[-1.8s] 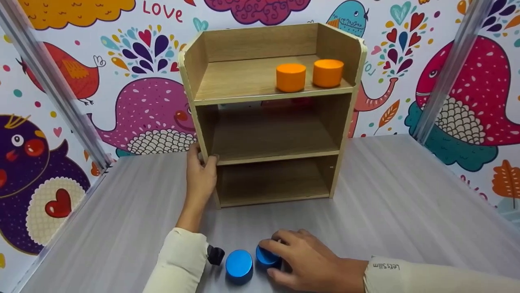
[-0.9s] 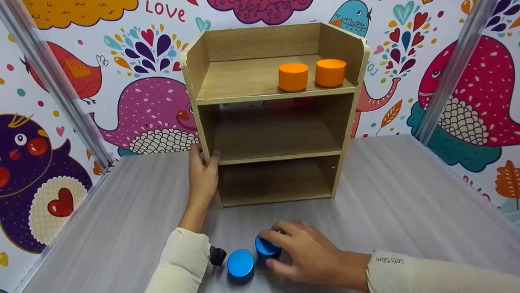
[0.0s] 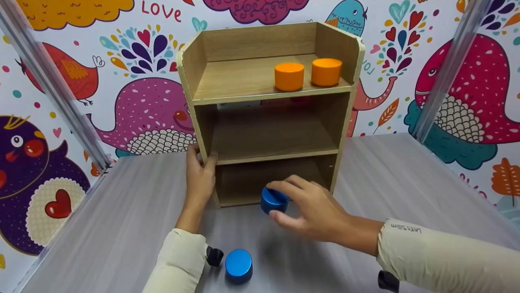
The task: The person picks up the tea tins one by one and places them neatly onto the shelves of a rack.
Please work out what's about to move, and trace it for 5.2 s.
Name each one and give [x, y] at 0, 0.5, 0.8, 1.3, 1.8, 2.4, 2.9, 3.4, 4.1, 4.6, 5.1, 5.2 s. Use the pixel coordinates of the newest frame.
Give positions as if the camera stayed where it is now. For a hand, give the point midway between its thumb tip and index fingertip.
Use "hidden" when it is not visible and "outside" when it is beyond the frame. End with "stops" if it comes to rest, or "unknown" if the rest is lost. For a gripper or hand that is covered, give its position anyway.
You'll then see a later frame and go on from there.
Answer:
blue round tea tin: [274, 201] [273, 188] [270, 175] [269, 160] [271, 151] [270, 141] [267, 133] [262, 120] [257, 103] [254, 88] [255, 83] [254, 82]
right hand: [267, 204] [265, 193] [262, 179] [261, 163] [262, 154] [262, 143] [258, 135] [254, 122] [249, 104] [246, 89] [246, 83] [245, 82]

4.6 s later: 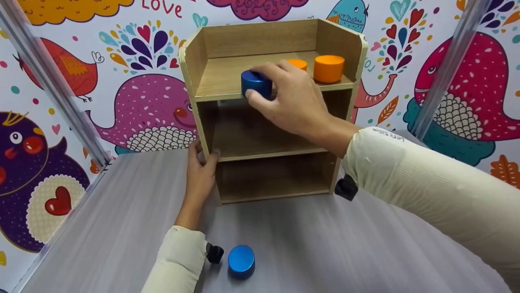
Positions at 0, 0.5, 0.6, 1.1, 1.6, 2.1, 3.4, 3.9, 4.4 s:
right hand: [249, 85] [249, 79] [248, 78] [248, 76] [249, 76] [249, 76] [248, 162] [257, 197] [254, 213]

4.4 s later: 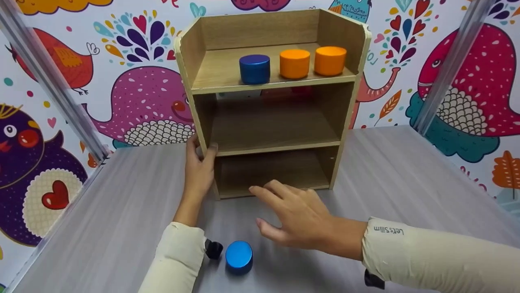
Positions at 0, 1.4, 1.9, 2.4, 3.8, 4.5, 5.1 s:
blue round tea tin: [239, 256] [239, 256] [239, 256] [239, 256] [239, 258] [241, 257] [248, 245]
right hand: [252, 209] [238, 243] [234, 249] [234, 256] [235, 261] [238, 260] [245, 249]

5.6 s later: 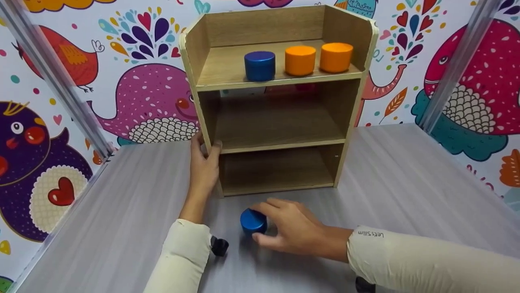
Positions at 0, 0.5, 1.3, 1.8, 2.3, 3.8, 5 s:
blue round tea tin: [253, 222] [246, 198] [242, 164] [238, 141] [235, 123] [220, 76] [216, 71]
right hand: [250, 226] [244, 201] [239, 165] [236, 143] [232, 123] [218, 76] [212, 71]

